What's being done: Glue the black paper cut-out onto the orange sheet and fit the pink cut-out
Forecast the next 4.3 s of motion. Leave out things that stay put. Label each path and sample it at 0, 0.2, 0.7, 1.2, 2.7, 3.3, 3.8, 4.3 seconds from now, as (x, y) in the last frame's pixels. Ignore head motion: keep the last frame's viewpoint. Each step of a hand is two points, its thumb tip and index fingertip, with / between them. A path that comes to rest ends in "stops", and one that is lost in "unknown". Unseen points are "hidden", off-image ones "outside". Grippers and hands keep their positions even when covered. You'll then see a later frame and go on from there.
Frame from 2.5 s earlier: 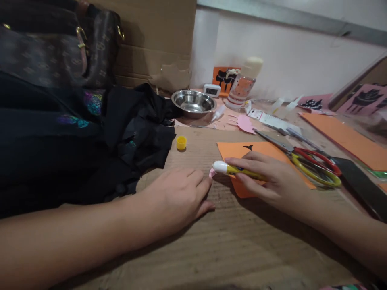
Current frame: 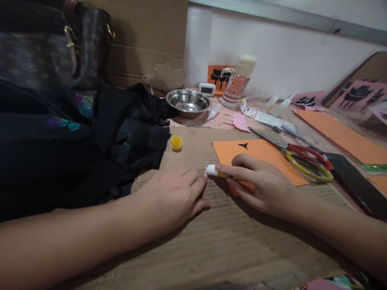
yellow glue stick: (225, 174) (220, 169) (229, 165) (224, 169) (235, 161) (235, 162) (231, 154) (232, 157)
left hand: (206, 203)/(204, 182) (206, 204)/(205, 181) (208, 205)/(207, 175) (206, 205)/(204, 181) (203, 195)/(204, 177) (204, 199)/(205, 179) (206, 195)/(203, 172) (206, 192)/(204, 171)
right hand: (228, 181)/(212, 170) (227, 175)/(213, 165) (233, 170)/(222, 161) (225, 174)/(215, 166) (231, 162)/(224, 153) (231, 166)/(228, 157) (235, 157)/(224, 147) (230, 159)/(224, 151)

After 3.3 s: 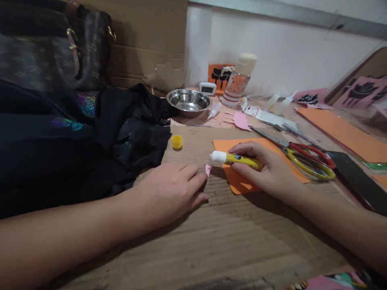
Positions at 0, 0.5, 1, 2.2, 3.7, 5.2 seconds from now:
yellow glue stick: (236, 160) (232, 153) (233, 155) (233, 158) (237, 157) (240, 163)
left hand: (205, 197)/(205, 177) (206, 193)/(204, 170) (206, 190)/(204, 169) (205, 194)/(211, 167) (200, 171)/(200, 161) (199, 173)/(209, 171)
right hand: (231, 164)/(229, 155) (235, 155)/(225, 146) (230, 158)/(225, 149) (229, 159)/(225, 154) (230, 162)/(229, 156) (238, 167)/(230, 162)

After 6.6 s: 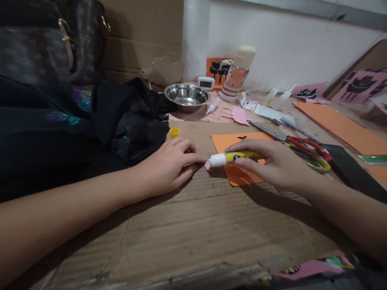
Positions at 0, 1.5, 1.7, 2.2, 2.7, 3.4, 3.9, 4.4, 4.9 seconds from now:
yellow glue stick: (235, 158) (229, 162) (230, 162) (230, 164) (232, 159) (235, 154) (226, 157) (232, 163) (233, 158)
left hand: (198, 166)/(208, 164) (202, 181)/(207, 178) stops

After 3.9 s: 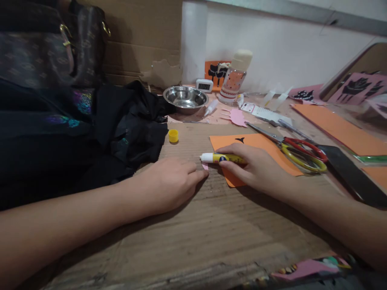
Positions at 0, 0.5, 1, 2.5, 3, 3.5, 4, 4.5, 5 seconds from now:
yellow glue stick: (224, 159) (229, 164) (230, 159) (225, 163) (225, 163) (228, 163) (228, 160) (231, 146) (241, 141)
left hand: (197, 180)/(206, 175) (197, 181)/(204, 178) (198, 180)/(205, 176) (197, 180)/(204, 177) (198, 181)/(205, 177) (198, 180)/(205, 176) (196, 180)/(206, 175) (199, 178)/(208, 171) (195, 178)/(195, 181)
right hand: (223, 160)/(217, 155) (227, 166)/(220, 162) (228, 162)/(222, 157) (224, 165)/(217, 159) (223, 166)/(216, 159) (227, 164)/(220, 159) (227, 162)/(221, 157) (236, 144)/(226, 147) (240, 147)/(235, 152)

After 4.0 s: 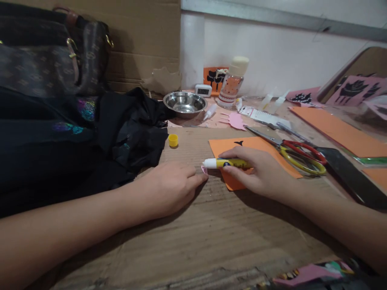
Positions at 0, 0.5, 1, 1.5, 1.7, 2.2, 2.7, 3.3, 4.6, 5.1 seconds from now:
yellow glue stick: (227, 164) (236, 146) (262, 140) (262, 140) (268, 146) (264, 142) (274, 142) (270, 144) (271, 136) (219, 114)
left hand: (196, 184)/(205, 179) (198, 182)/(208, 174) (194, 181)/(194, 185) (196, 181)/(193, 186) (196, 181)/(193, 185) (197, 181)/(192, 186) (197, 183)/(192, 186) (197, 183)/(193, 187) stops
right hand: (226, 166)/(220, 160) (233, 149)/(224, 150) (238, 151)/(233, 155) (237, 150)/(235, 154) (240, 145)/(232, 154) (233, 156)/(230, 152) (237, 154)/(232, 150) (246, 141)/(232, 154) (254, 132)/(235, 148) (214, 128)/(208, 125)

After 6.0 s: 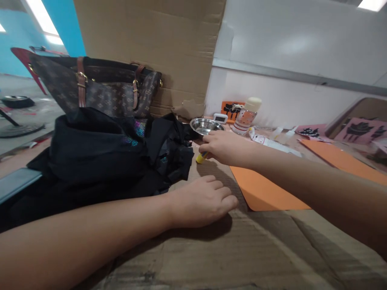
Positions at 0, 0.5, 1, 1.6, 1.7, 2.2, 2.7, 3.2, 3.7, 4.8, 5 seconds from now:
yellow glue stick: (204, 154) (208, 153) (238, 144) stops
yellow glue cap: (200, 159) (200, 157) (226, 144) (229, 145) stops
small pink-and-black paper cut-out: hidden hidden (231, 186) (227, 186) (228, 187) (238, 192) (249, 189) (253, 197) hidden (235, 200) (235, 200)
orange paper sheet with black motif: (266, 187) (266, 187) (266, 187) (255, 204) (249, 213) (255, 239) stops
left hand: (225, 206)/(224, 206) (225, 206)/(223, 209) (232, 181)/(227, 186) (231, 181)/(222, 183) (232, 182)/(223, 185) (241, 187)/(233, 191) (228, 205)/(250, 199) (232, 208)/(253, 206) (230, 208)/(250, 205) (229, 209)/(228, 207) (231, 211)/(233, 209)
right hand: (212, 149)/(203, 154) (211, 151)/(206, 151) (239, 148)/(233, 139) (275, 231)/(265, 193) (273, 250)/(260, 202) (258, 194)/(251, 194) (261, 206)/(259, 207) (266, 207)/(258, 208) (257, 202)/(256, 206) (238, 204)/(234, 203) (239, 205)/(232, 203)

